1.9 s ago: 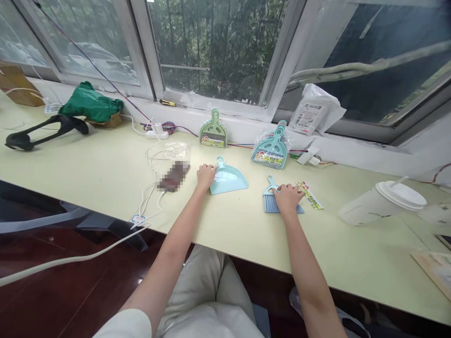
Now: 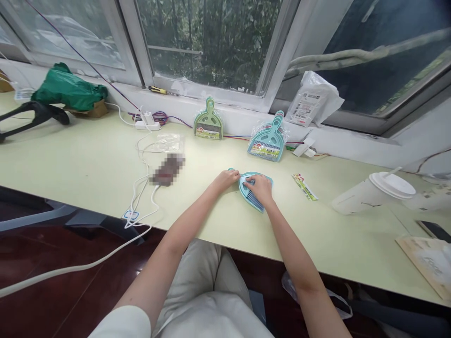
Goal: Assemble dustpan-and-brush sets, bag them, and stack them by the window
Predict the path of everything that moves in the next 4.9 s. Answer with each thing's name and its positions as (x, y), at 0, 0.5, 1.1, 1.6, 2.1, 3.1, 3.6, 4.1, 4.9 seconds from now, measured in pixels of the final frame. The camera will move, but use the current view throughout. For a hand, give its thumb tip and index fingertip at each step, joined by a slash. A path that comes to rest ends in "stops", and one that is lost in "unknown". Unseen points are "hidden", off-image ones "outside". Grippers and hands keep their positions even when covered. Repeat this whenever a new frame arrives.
light blue dustpan: (258, 186) (263, 182) (228, 160) (229, 161) (246, 163) (251, 167) (250, 166) (254, 167) (245, 177)
small blue hand brush: (251, 192) (255, 186) (229, 166) (230, 167) (245, 166) (252, 170) (251, 167) (254, 169) (247, 178)
colorful paper label: (304, 187) (304, 187) (264, 176) (258, 178) (248, 172) (255, 176) (254, 174) (258, 175) (252, 181)
clear plastic bag: (164, 145) (164, 145) (164, 145) (164, 145) (164, 145) (164, 145) (197, 138) (221, 159) (214, 155)
left hand: (236, 179)/(239, 181) (247, 177)/(250, 172) (221, 163)/(219, 158) (222, 163)/(219, 159) (241, 169)/(234, 161) (216, 153)/(217, 150) (208, 151)/(212, 146) (223, 169)/(224, 166) (215, 164)/(217, 165)
right hand: (246, 182)/(246, 181) (257, 174)/(263, 169) (267, 181)/(264, 179) (260, 180)/(258, 174) (245, 178)/(244, 166) (255, 177)/(259, 173) (256, 176)/(260, 173) (260, 176)/(263, 173) (256, 180)/(257, 177)

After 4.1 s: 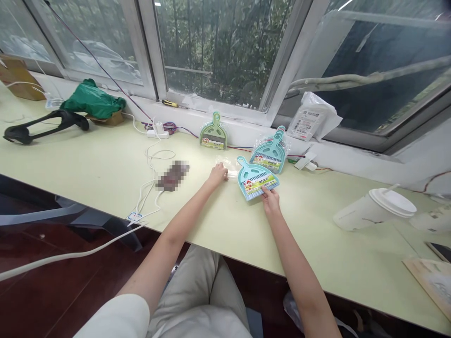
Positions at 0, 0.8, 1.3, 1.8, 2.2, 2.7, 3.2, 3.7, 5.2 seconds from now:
light blue dustpan: (255, 177) (247, 186) (247, 181) (251, 174) (256, 172) (257, 173) (257, 169) (248, 170) (211, 132)
small blue hand brush: (256, 178) (248, 187) (247, 182) (252, 176) (256, 174) (258, 174) (257, 171) (248, 172) (211, 135)
colorful paper label: (259, 184) (253, 190) (252, 186) (255, 182) (259, 180) (259, 181) (258, 177) (248, 177) (210, 141)
clear plastic bag: (224, 167) (217, 164) (231, 160) (237, 161) (249, 164) (256, 172) (256, 172) (248, 174) (211, 133)
left hand: (225, 177)/(227, 174) (218, 172)/(220, 173) (231, 173)/(234, 175) (233, 164)/(232, 162) (250, 178)/(251, 172) (251, 180)/(251, 174) (252, 183)/(245, 173) (239, 178)/(242, 176) (204, 138)/(194, 131)
right hand: (261, 186)/(265, 183) (257, 189)/(258, 186) (253, 187)/(256, 184) (257, 184)/(259, 182) (260, 182)/(263, 181) (261, 183)/(265, 180) (262, 180)/(262, 179) (262, 185)/(263, 182) (218, 141)/(227, 133)

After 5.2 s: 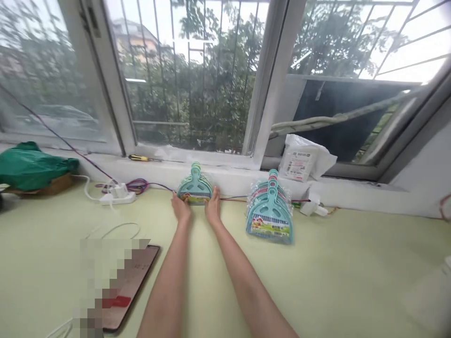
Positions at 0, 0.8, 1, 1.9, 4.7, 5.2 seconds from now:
light blue dustpan: (270, 215) (273, 213) (267, 219) (225, 243) (261, 252) (246, 257)
small blue hand brush: (270, 220) (273, 219) (266, 223) (227, 247) (263, 258) (249, 268)
colorful paper label: (270, 228) (273, 229) (266, 232) (231, 257) (279, 266) (330, 281)
clear plastic bag: (270, 213) (274, 213) (268, 218) (227, 250) (174, 240) (174, 240)
left hand: (186, 197)/(174, 190) (204, 229)/(198, 217) (217, 242)/(216, 234) (216, 241)/(214, 234) (247, 254)/(246, 249) (234, 255)/(235, 248)
right hand: (206, 197)/(216, 186) (298, 235)/(300, 234) (289, 245)/(287, 239) (274, 217)/(275, 205) (281, 279)/(279, 268) (306, 263)/(294, 263)

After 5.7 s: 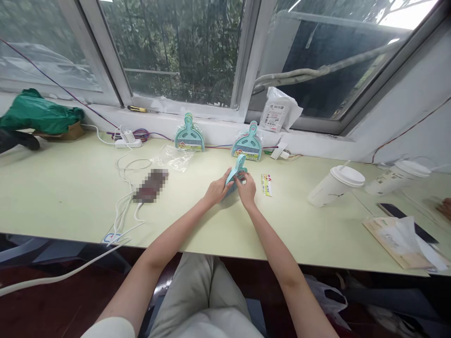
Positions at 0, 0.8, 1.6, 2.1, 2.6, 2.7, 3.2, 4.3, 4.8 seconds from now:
light blue dustpan: (233, 177) (209, 165) (209, 183) (242, 190) (239, 189) (240, 188) (239, 185) (215, 171) (220, 174)
small blue hand brush: (238, 176) (240, 186) (247, 194) (236, 196) (235, 195) (236, 194) (234, 191) (217, 176) (222, 180)
colorful paper label: (266, 185) (266, 185) (266, 185) (266, 185) (266, 185) (266, 185) (266, 185) (244, 182) (237, 175)
left hand: (232, 183)/(230, 170) (196, 164)/(198, 155) (195, 174)/(194, 177) (225, 188)/(223, 191) (220, 187)/(223, 188) (219, 188)/(222, 189) (231, 184)/(229, 176) (210, 175)/(207, 169) (217, 175)/(214, 173)
right hand: (236, 177)/(237, 177) (244, 173)/(247, 175) (244, 186)/(247, 185) (232, 188)/(233, 187) (231, 188)/(231, 187) (230, 189)/(231, 188) (238, 177)/(237, 177) (242, 184)/(242, 180) (237, 178)/(238, 169)

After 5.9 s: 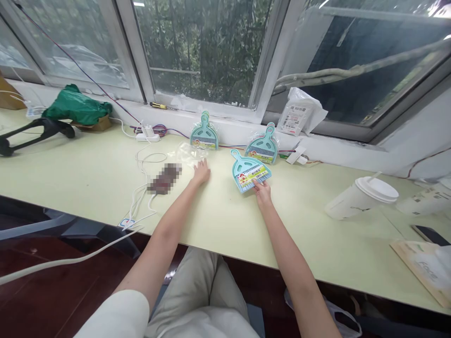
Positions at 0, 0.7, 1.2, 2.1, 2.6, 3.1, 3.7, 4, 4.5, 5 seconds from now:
light blue dustpan: (249, 171) (243, 178) (237, 180) (243, 169) (246, 166) (242, 166) (249, 169) (245, 167) (253, 166) (243, 167)
small blue hand brush: (249, 173) (245, 179) (238, 181) (243, 170) (247, 169) (243, 169) (247, 173) (245, 170) (254, 169) (243, 170)
colorful paper label: (252, 176) (250, 181) (241, 182) (245, 175) (249, 175) (244, 177) (248, 179) (246, 176) (254, 173) (244, 175)
clear plastic bag: (192, 155) (210, 166) (203, 168) (228, 160) (239, 157) (237, 159) (246, 164) (244, 162) (250, 167) (243, 171)
left hand: (212, 170)/(209, 160) (218, 177)/(217, 175) (210, 170)/(210, 170) (229, 171)/(230, 166) (234, 176)/(238, 174) (234, 175)/(231, 169) (239, 179)/(236, 168) (235, 176)/(232, 167) (242, 187)/(246, 179) (237, 178)/(236, 172)
right hand: (253, 180)/(257, 178) (253, 184)/(253, 180) (243, 185)/(247, 182) (246, 180)/(249, 177) (249, 178)/(253, 175) (248, 180)/(254, 175) (262, 174)/(257, 176) (256, 175)/(254, 173) (258, 176)/(261, 174) (248, 179)/(254, 173)

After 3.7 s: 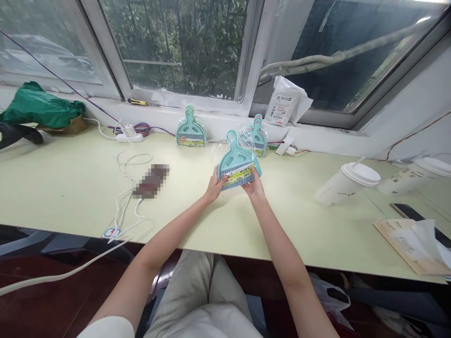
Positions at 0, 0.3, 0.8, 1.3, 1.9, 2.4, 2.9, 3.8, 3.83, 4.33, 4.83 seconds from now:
light blue dustpan: (238, 163) (234, 162) (242, 161) (232, 162) (233, 162) (221, 163) (221, 170) (225, 172) (225, 171) (235, 167) (216, 158)
small blue hand brush: (237, 168) (235, 165) (243, 163) (232, 165) (233, 165) (222, 166) (221, 172) (225, 174) (225, 174) (234, 170) (215, 160)
colorful paper label: (238, 175) (235, 171) (243, 168) (234, 171) (236, 173) (223, 172) (221, 177) (225, 180) (225, 179) (233, 176) (214, 166)
clear plastic bag: (234, 159) (232, 158) (239, 163) (232, 167) (233, 167) (221, 167) (221, 173) (225, 173) (225, 173) (234, 168) (216, 159)
left hand: (229, 175)/(225, 164) (224, 172)/(220, 163) (232, 183)/(236, 174) (226, 174)/(225, 168) (227, 176)/(224, 168) (213, 169)/(213, 165) (214, 175)/(213, 171) (217, 181)/(218, 173) (218, 181)/(218, 172) (224, 180)/(210, 160) (200, 163)/(201, 164)
right hand: (251, 168)/(247, 170) (245, 169)/(243, 168) (247, 171)/(251, 167) (238, 175)/(243, 167) (238, 176)/(243, 168) (237, 181)/(242, 167) (243, 178)/(242, 170) (238, 177)/(239, 175) (238, 177)/(241, 172) (244, 175)/(250, 175) (227, 167)/(230, 165)

